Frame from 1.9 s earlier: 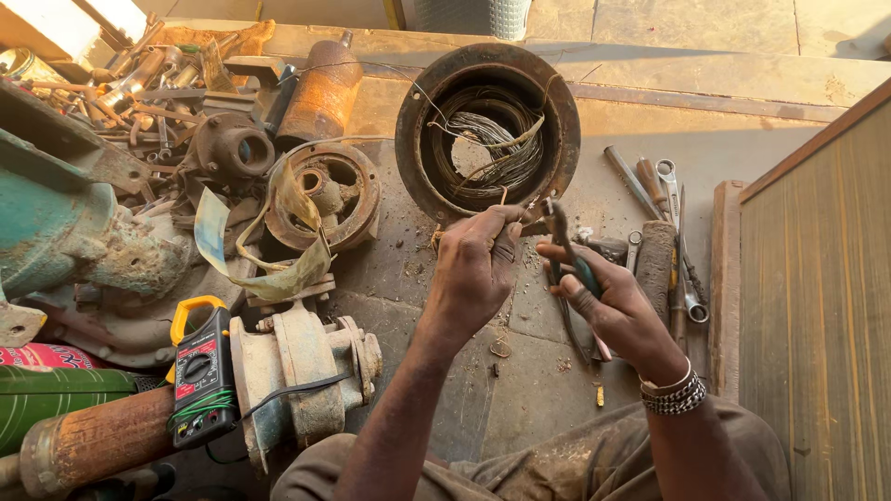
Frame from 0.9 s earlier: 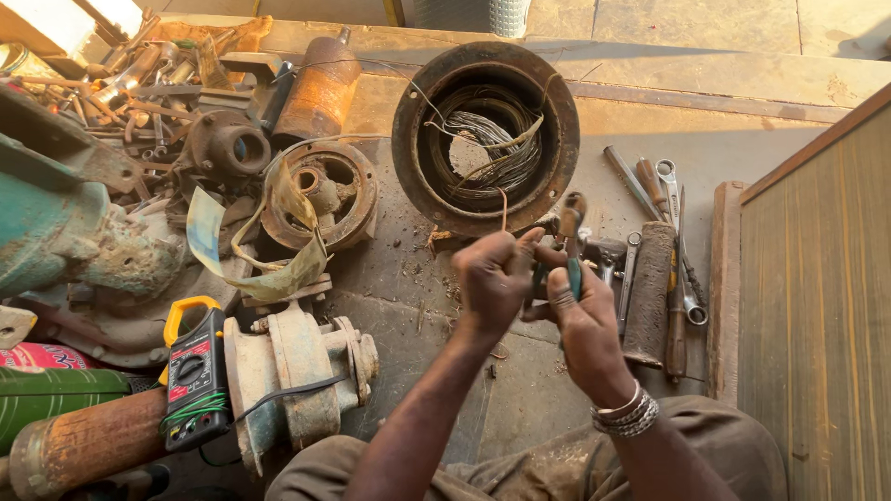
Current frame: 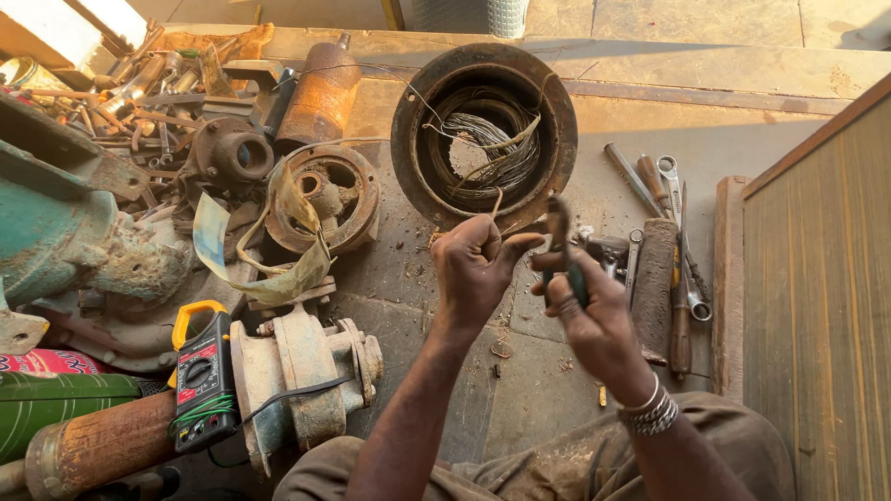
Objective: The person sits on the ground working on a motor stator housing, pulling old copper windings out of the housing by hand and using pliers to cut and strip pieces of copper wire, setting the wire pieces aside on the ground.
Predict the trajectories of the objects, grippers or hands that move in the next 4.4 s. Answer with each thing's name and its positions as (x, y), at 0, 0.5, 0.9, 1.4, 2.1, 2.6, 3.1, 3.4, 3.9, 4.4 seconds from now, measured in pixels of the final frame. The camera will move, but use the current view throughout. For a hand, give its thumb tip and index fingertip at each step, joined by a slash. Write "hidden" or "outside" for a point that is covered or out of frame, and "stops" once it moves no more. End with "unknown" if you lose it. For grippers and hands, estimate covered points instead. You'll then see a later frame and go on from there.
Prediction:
teal-handled wire cutters: (562, 248) (562, 255) (572, 248) (562, 255) (578, 242) (564, 253) (560, 256) (558, 255) (581, 241) (544, 264)
left hand: (542, 236)/(496, 254) (517, 223)/(528, 217) (509, 229)/(523, 201) (511, 229)/(513, 223) (508, 231)/(517, 219) (512, 232)/(519, 221) (512, 235)/(522, 221) (513, 232)/(522, 222) (512, 232)/(511, 228) (516, 235)/(514, 233)
right hand: (550, 281)/(535, 261) (553, 286)/(538, 249) (563, 281)/(550, 245) (557, 287)/(542, 252) (568, 275)/(553, 259) (558, 286)/(544, 253) (550, 289)/(541, 271) (552, 268)/(565, 250) (561, 282)/(559, 279) (564, 312)/(518, 259)

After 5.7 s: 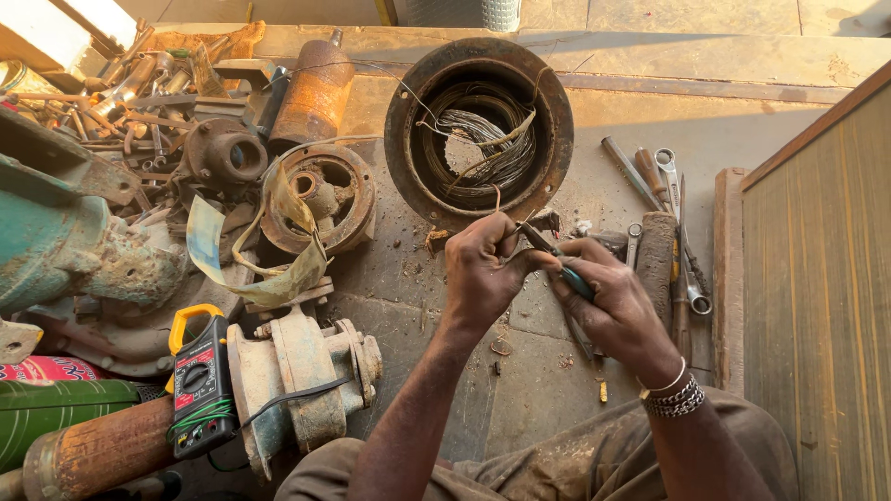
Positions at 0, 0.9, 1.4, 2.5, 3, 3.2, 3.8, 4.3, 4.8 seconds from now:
teal-handled wire cutters: (553, 257) (585, 251) (558, 246) (553, 249) (594, 208) (638, 185) (611, 197) (595, 203) (600, 233)
left hand: (556, 260)/(501, 262) (567, 260)/(513, 251) (549, 241)/(503, 252) (559, 258)/(507, 249) (539, 228)/(527, 240) (528, 225)/(545, 194) (522, 243)/(529, 250) (500, 277)/(517, 275) (495, 291)/(512, 283)
right hand: (553, 282)/(541, 263) (552, 300)/(544, 271) (549, 289)/(538, 273) (543, 286)/(530, 260) (566, 267)/(551, 246) (598, 247)/(580, 229) (592, 248)/(576, 229) (589, 250)/(572, 232) (592, 265)/(591, 266)

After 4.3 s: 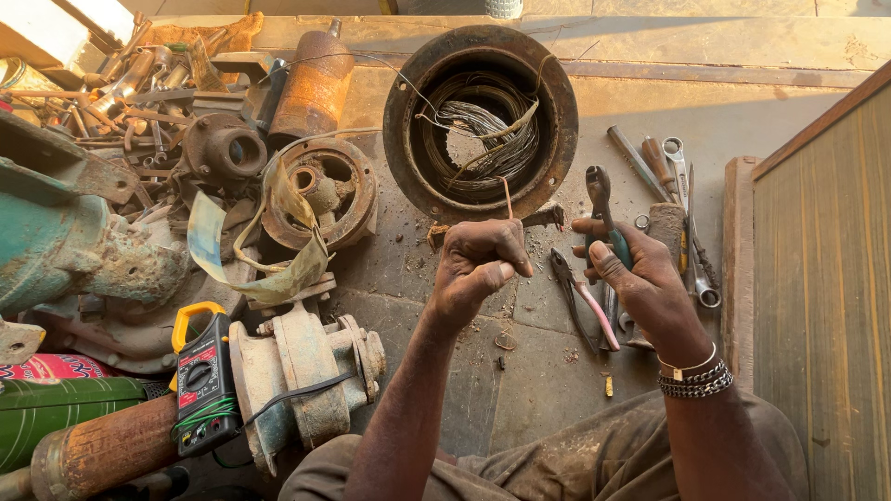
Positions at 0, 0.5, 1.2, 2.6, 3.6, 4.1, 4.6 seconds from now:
teal-handled wire cutters: (604, 217) (601, 236) (573, 256) stops
pink-handled pliers: (579, 298) (579, 298) (526, 373) hidden hidden hidden hidden
left hand: (503, 276)/(521, 273) (498, 290)/(515, 281) (545, 267)/(551, 253) (554, 256)/(527, 261) (571, 266)/(526, 247) (557, 229)/(519, 260) (418, 160)/(418, 155)
right hand: (595, 246)/(577, 227) (598, 259)/(597, 261) (574, 309)/(576, 280) (579, 318)/(568, 317) (562, 319)/(548, 290) (571, 296)/(549, 292) (620, 265)/(592, 250)

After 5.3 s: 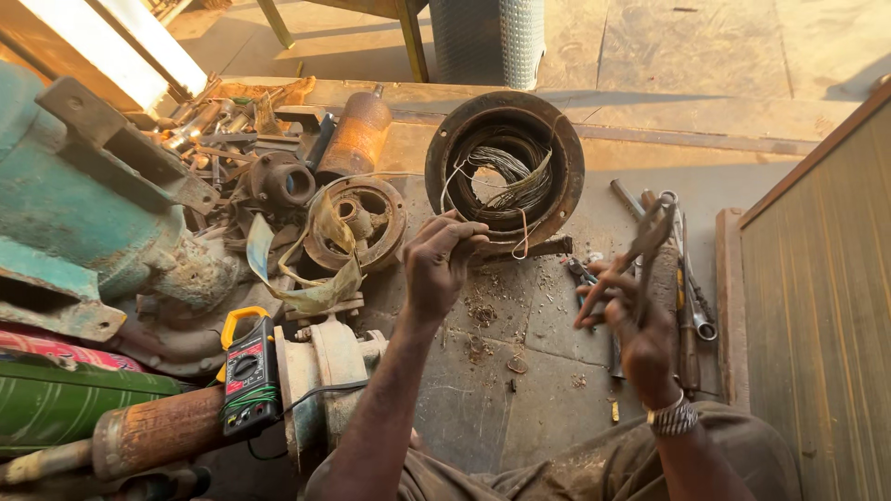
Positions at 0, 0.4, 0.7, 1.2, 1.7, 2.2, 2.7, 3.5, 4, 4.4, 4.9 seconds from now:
pink-handled pliers: (633, 260) (540, 289) (570, 278) (503, 280) (494, 248) (485, 258) (467, 231) (497, 259) (493, 247) (506, 252) (493, 255)
long white lead wire: (445, 195) (417, 190) (418, 192) (428, 207) (430, 203) (418, 187) (420, 190) (427, 197) (438, 198) (442, 200) (427, 198)
left hand: (485, 227)/(486, 224) (450, 232)/(458, 216) (449, 241)/(466, 217) (477, 254)/(476, 245) (460, 243)/(466, 235) (453, 236)/(449, 242) (465, 245)/(451, 222) (492, 251)/(454, 253) (488, 235)/(467, 246) (484, 223)/(466, 249) (484, 251)/(459, 246)
right hand: (615, 299)/(599, 278) (537, 293)/(520, 283) (567, 303)/(551, 282) (499, 323)/(490, 292) (497, 289)/(497, 271) (484, 309)/(489, 303) (483, 282)/(478, 252) (501, 298)/(486, 272) (496, 289)/(491, 297) (495, 279)/(484, 268) (500, 299)/(491, 297)

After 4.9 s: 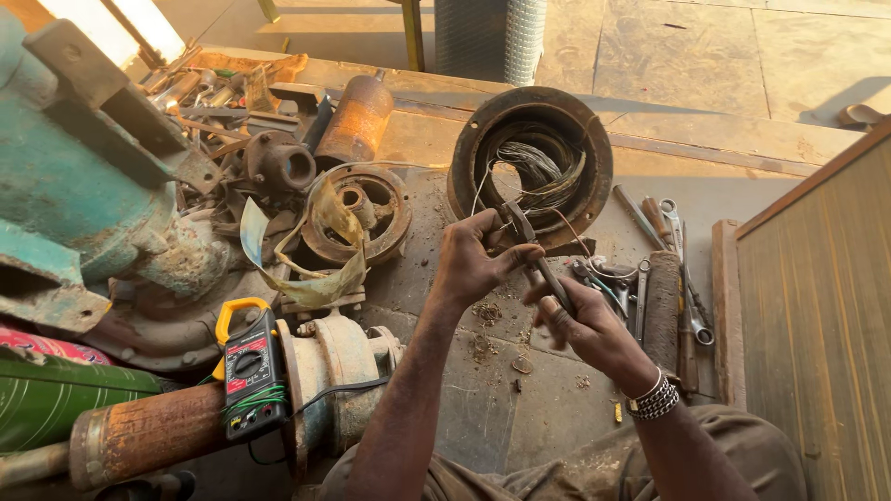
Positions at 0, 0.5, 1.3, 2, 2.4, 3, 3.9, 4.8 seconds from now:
pink-handled pliers: (536, 256) (535, 246) (536, 241) (545, 254) (546, 252) (589, 271) (544, 273) (563, 274)
left hand: (540, 252)/(508, 245) (531, 245)/(489, 249) (524, 224)/(503, 251) (512, 221)/(521, 220) (518, 225)/(525, 221) (518, 235)/(525, 231) (520, 240)/(515, 247) (512, 228)/(517, 231)
right hand: (545, 301)/(530, 299) (538, 285)/(518, 268) (532, 275)/(516, 271) (550, 295)/(528, 284) (547, 287)/(540, 284) (579, 291)/(571, 294) (538, 328)/(523, 297) (559, 328)/(544, 291)

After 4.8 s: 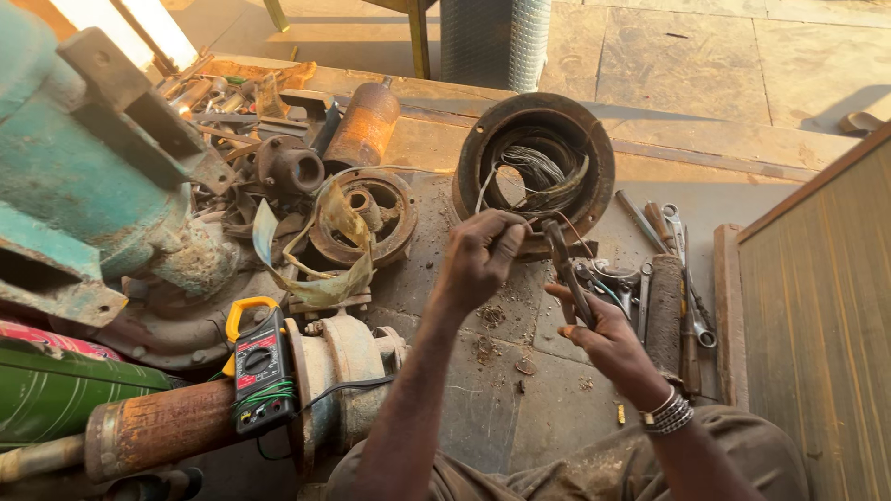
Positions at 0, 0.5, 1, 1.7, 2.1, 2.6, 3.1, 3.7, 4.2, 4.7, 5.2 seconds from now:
pink-handled pliers: (567, 274) (680, 293) (661, 288) (683, 262) (679, 257) (671, 241) (672, 234) (656, 239) (648, 189) (656, 159) (653, 170)
long white lead wire: (482, 192) (460, 187) stops
thin lead wire: hidden hidden hidden (610, 154) (612, 176) (662, 207) (657, 193) (650, 203) (648, 173) (646, 142) (635, 152)
left hand: (517, 228)/(522, 231) (619, 231)/(632, 197) (645, 123)/(643, 129) (615, 186)/(619, 174) (663, 189)/(706, 185) (656, 207)/(662, 208) (653, 194)/(647, 202) (654, 207)/(645, 212) (649, 168)/(647, 173) (653, 146)/(658, 153) (637, 159)/(641, 168)
right hand: (562, 327)/(547, 291) (667, 307)/(667, 267) (657, 308)/(651, 275) (660, 303)/(661, 257) (658, 298)/(657, 252) (667, 294)/(652, 249) (664, 289)/(649, 243) (653, 284)/(641, 274) (651, 204)/(645, 210) (665, 181)/(655, 162) (661, 176)/(654, 158)

